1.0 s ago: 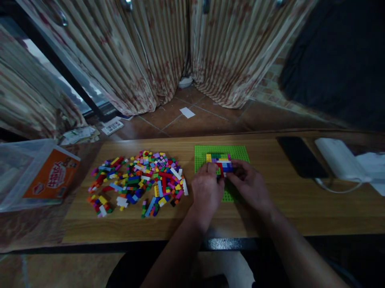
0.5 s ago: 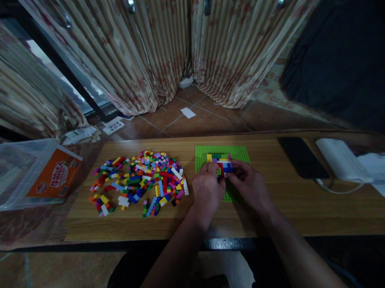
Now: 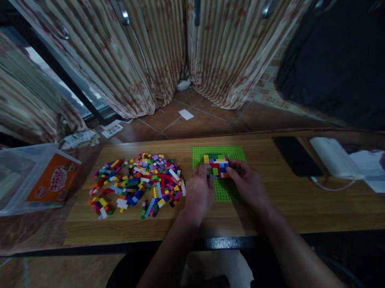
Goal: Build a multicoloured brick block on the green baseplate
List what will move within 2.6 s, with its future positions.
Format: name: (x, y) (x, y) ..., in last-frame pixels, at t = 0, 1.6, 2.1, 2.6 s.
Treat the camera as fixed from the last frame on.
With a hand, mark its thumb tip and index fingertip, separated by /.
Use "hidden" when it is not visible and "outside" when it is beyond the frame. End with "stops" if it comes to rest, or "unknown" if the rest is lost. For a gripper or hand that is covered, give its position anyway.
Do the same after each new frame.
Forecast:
left hand: (207, 179)/(211, 169) (237, 207)/(224, 172) unknown

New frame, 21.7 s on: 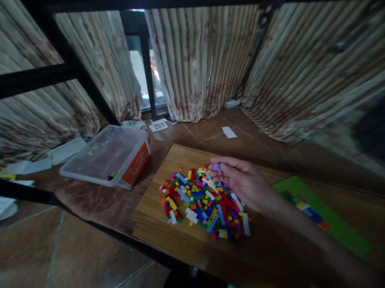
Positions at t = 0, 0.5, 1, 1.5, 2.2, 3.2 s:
green baseplate with multicoloured brick block: (314, 217) (314, 217) (324, 225) (318, 222) (313, 219) (315, 222)
small lilac brick: (216, 167) outside outside (373, 252) (352, 242) (338, 240)
right hand: (219, 165)/(210, 162) outside/(372, 240) (356, 250)/(342, 242) (352, 249)/(339, 240) (336, 238)/(326, 231) (325, 234)/(321, 233)

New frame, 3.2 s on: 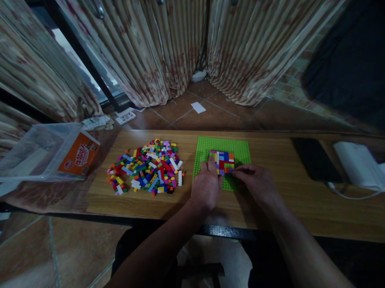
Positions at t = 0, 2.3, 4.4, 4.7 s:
left hand: (219, 176)/(211, 157) (185, 151)/(193, 152) (210, 173)/(219, 166) (199, 165)/(204, 160)
right hand: (231, 170)/(233, 171) (192, 178)/(186, 172) unknown

